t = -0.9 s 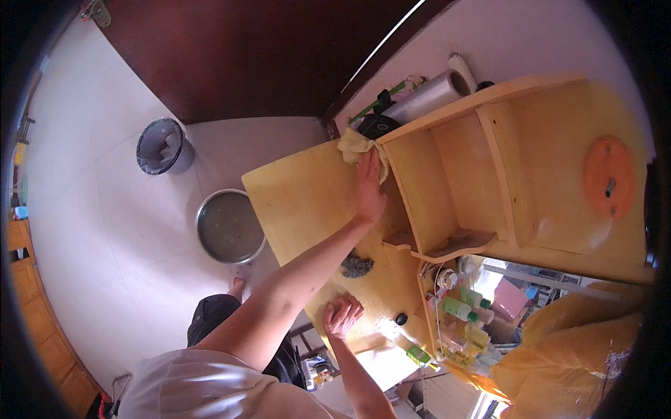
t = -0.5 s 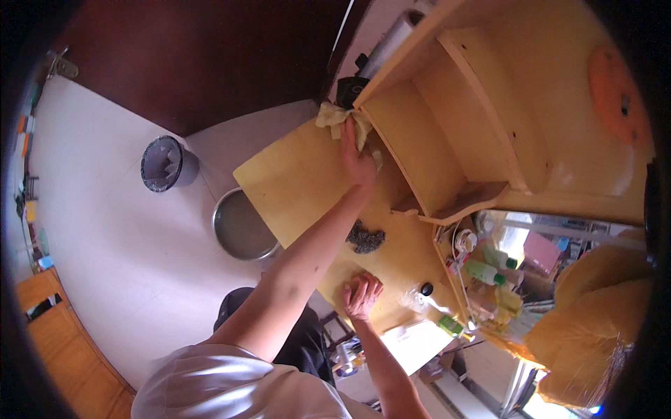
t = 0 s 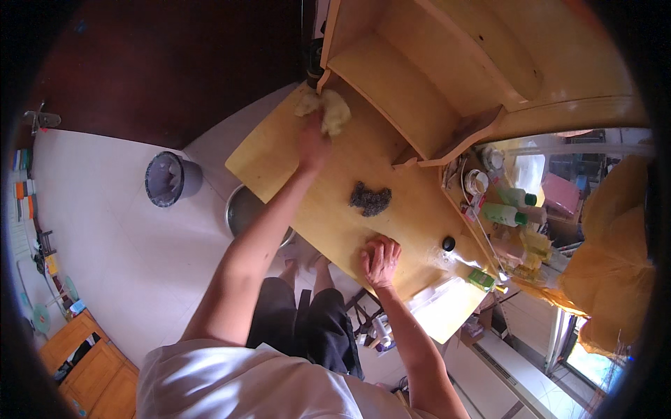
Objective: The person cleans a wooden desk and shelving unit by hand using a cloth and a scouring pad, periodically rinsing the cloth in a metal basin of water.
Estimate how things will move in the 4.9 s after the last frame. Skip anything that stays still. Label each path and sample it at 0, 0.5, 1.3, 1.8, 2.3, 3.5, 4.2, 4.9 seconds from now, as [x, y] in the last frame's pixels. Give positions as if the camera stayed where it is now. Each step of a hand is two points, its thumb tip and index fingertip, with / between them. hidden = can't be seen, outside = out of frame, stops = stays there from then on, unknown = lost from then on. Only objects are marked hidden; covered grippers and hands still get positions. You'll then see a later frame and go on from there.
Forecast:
yellow cloth: [325, 109] [346, 94] [412, 128] [378, 160] [387, 159] [396, 128] [407, 124] [409, 107]
steel wool scouring pad: [370, 199] [370, 190] [386, 190] [373, 195] [375, 199] [376, 216] stops
left hand: [319, 132]/[311, 108] [353, 117]/[351, 93] [422, 143]/[427, 134] [386, 176]/[395, 165] [391, 176]/[397, 167] [413, 140]/[419, 131] [416, 142]/[423, 137] [412, 134]/[415, 132]
right hand: [363, 252]/[369, 242] [357, 220]/[364, 201] [356, 228]/[375, 203] [355, 230]/[365, 207] [356, 232]/[367, 209] [369, 228]/[374, 224] [365, 229]/[374, 225] [362, 228]/[372, 224]

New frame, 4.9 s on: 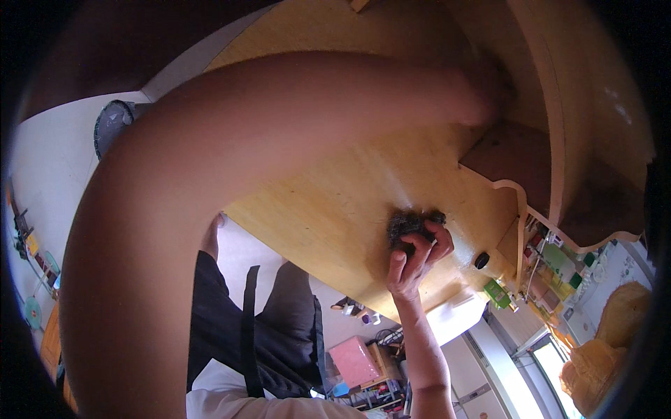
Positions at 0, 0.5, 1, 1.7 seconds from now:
yellow cloth: [484, 71] [478, 84] [477, 77] [458, 79]
left hand: [480, 111]/[483, 108] [470, 122]/[472, 117] [477, 115]/[480, 111] [469, 116]/[470, 112]

